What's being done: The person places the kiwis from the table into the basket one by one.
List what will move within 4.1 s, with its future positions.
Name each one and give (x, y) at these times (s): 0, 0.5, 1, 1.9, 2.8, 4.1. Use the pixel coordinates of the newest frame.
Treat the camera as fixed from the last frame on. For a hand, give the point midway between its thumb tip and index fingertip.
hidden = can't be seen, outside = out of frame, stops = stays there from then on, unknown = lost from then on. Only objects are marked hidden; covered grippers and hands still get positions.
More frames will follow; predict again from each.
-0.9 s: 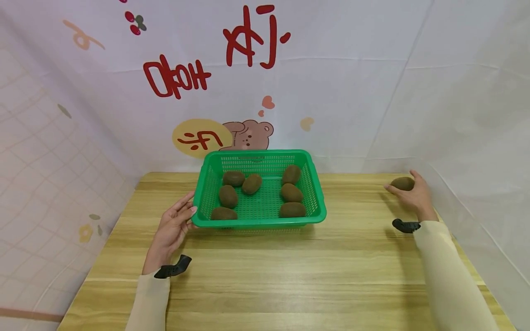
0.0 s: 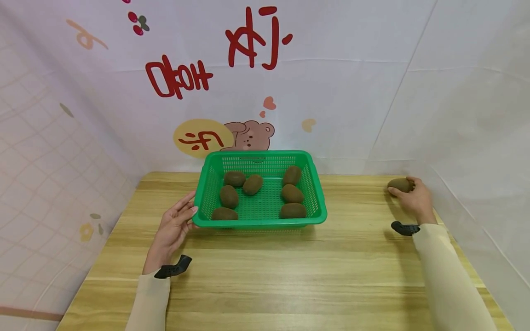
brown kiwi: (400, 186) (394, 180) (387, 178) (369, 176) (341, 170) (301, 171)
right hand: (404, 181) (397, 177) (390, 174) (371, 174) (343, 169) (300, 171)

